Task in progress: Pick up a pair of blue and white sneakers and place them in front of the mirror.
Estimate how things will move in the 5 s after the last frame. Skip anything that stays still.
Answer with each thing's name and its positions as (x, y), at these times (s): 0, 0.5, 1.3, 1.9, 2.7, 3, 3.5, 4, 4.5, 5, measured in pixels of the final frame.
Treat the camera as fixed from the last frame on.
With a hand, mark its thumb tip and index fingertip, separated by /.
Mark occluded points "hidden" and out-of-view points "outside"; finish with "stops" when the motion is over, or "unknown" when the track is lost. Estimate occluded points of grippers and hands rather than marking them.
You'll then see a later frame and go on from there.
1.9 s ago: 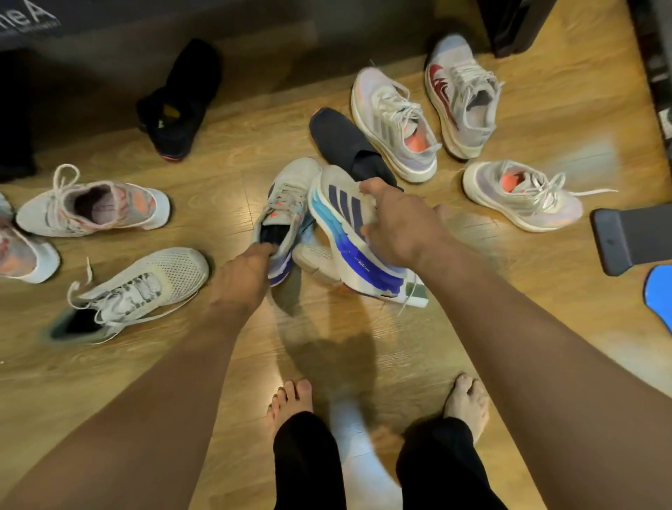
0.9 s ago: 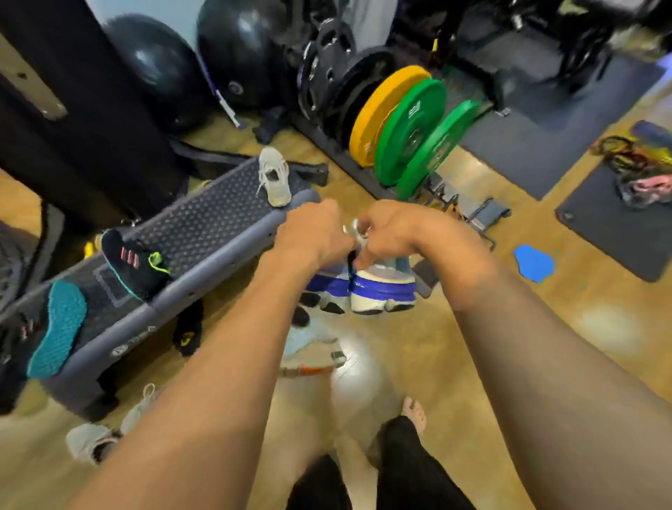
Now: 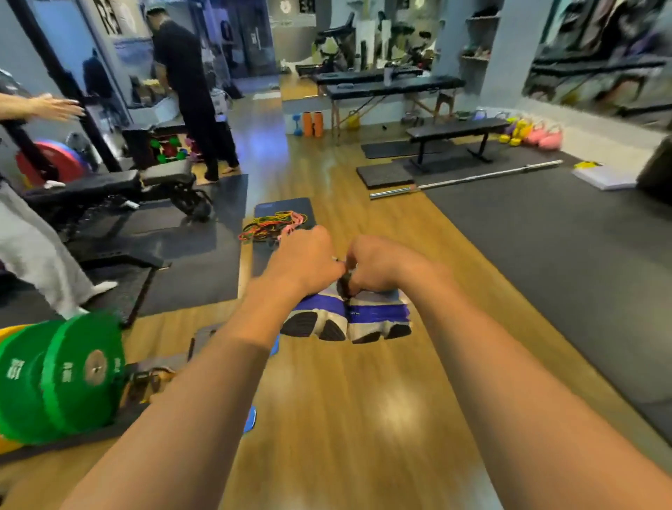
blue and white sneaker: (317, 313) (522, 229) outside outside outside outside outside outside outside outside
blue and white sneaker: (378, 313) (579, 238) outside outside outside outside outside outside outside outside
left hand: (342, 261)/(320, 264) (557, 196)/(547, 195) outside outside outside outside outside outside outside outside
right hand: (342, 290)/(350, 280) (558, 212)/(570, 209) outside outside outside outside outside outside outside outside

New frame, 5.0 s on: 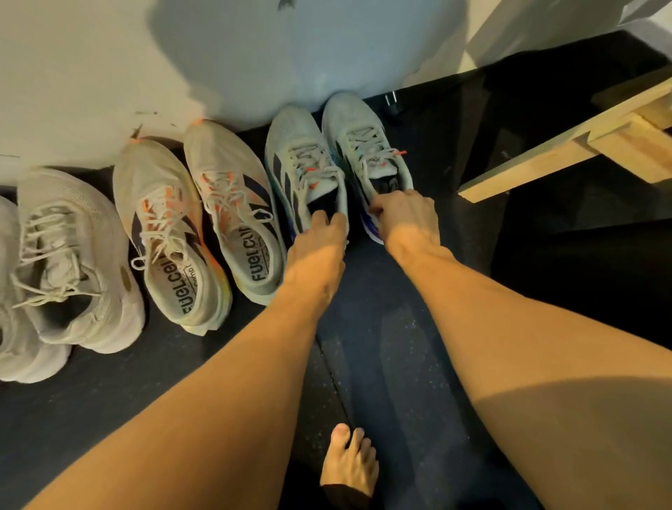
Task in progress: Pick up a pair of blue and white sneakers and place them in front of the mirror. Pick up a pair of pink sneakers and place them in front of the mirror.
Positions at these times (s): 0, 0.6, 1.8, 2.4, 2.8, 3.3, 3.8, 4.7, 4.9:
blue and white sneaker: (304, 174) (289, 127) hidden hidden hidden hidden hidden hidden hidden
blue and white sneaker: (366, 160) (378, 112) hidden hidden hidden hidden hidden hidden hidden
left hand: (332, 245)/(332, 225) (348, 192)/(346, 162) unknown
right hand: (386, 214)/(370, 204) (380, 173)/(364, 135) unknown

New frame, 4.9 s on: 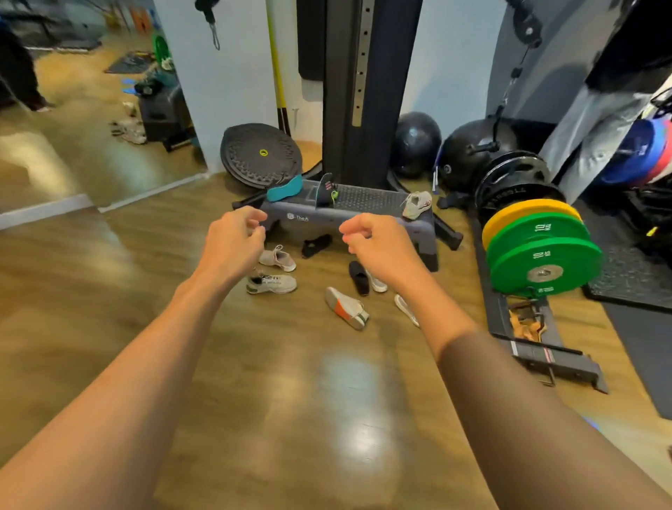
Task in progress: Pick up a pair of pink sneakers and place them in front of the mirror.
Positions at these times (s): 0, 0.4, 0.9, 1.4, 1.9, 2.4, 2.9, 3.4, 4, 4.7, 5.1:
pale pink sneaker: hidden (245, 257) (245, 257) (245, 257) (241, 262) (243, 271) (241, 257) (183, 195) (58, 208) hidden hidden
pale pink sneaker: (277, 259) (277, 259) (277, 259) (270, 255) (265, 253) (259, 259) (253, 241) (204, 156) (126, 119) hidden hidden
left hand: (258, 226)/(266, 216) (251, 176)/(254, 171) (257, 203)/(256, 201) (262, 253)/(257, 250) (248, 264)/(247, 262) (251, 270)/(249, 269) (242, 242)/(240, 243) (186, 155)/(182, 152) (94, 119)/(92, 126) unknown
right hand: (351, 232)/(337, 227) (296, 176)/(285, 173) (269, 201)/(264, 200) (276, 260)/(276, 254) (261, 253)/(260, 251) (256, 269)/(257, 266) (247, 241)/(248, 239) (192, 149)/(197, 145) (113, 102)/(133, 96) unknown

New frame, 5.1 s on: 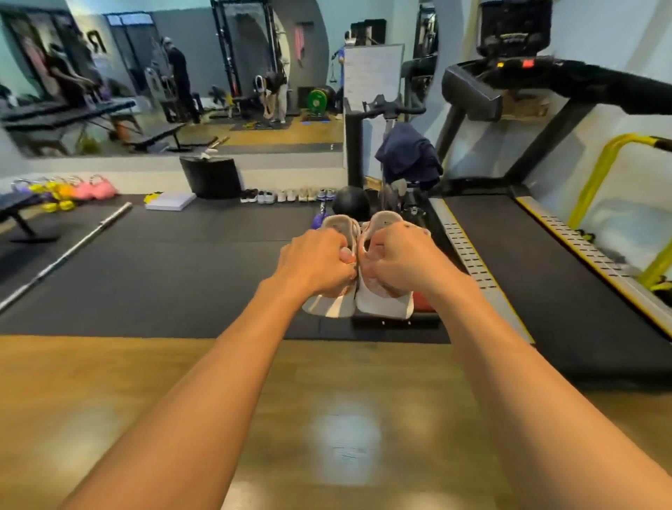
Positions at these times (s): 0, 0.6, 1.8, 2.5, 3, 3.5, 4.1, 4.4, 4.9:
pale pink sneaker: (334, 271) (242, 170) (240, 114) (229, 119) (227, 136) (228, 174) (232, 190) (230, 173) (230, 173)
pale pink sneaker: (384, 269) (278, 182) (256, 129) (242, 135) (240, 151) (241, 188) (244, 202) stops
left hand: (345, 258)/(335, 264) (251, 176)/(246, 178) (246, 125)/(241, 124) (235, 134)/(233, 132) (233, 153)/(231, 153) (234, 191)/(233, 190) (235, 206)/(235, 207) (237, 187)/(237, 188) (241, 120)/(244, 121)
right hand: (371, 257)/(371, 264) (266, 171)/(268, 173) (254, 126)/(254, 123) (240, 131)/(240, 133) (236, 150)/(238, 152) (238, 189)/(238, 191) (239, 205)/(241, 206) (238, 187)/(239, 187) (244, 120)/(245, 119)

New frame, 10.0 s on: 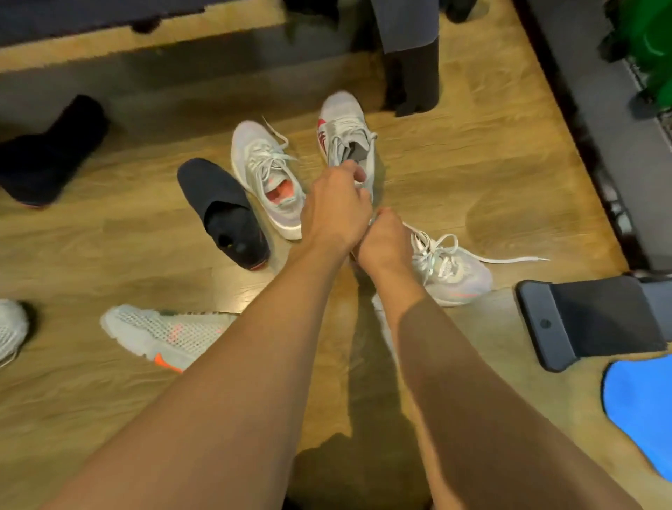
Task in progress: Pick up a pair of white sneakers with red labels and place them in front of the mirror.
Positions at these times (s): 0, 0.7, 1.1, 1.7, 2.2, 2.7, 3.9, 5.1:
white and lilac sneaker with coral insole: (436, 268) (405, 146) (393, 177) (394, 195) (412, 169) (448, 186) (375, 85) hidden
white and lilac sneaker with coral insole: (269, 179) (269, 179) (269, 179) (269, 179) (269, 179) (269, 179) (285, 149) hidden
white sneaker with red swoosh: (348, 142) (346, 141) (334, 157) (343, 194) (356, 169) (359, 156) (367, 215) (367, 215)
left hand: (358, 184)/(361, 169) (348, 186)/(338, 173) (340, 184)/(334, 180) (356, 241)/(349, 236) (358, 224)/(354, 228) (369, 213)/(366, 211) (287, 207)/(291, 207) unknown
right hand: (361, 224)/(367, 219) (423, 142)/(419, 156) (388, 191)/(393, 182) (383, 240)/(380, 222) (393, 227)/(391, 205) (420, 192)/(433, 173) (367, 114)/(363, 100) unknown

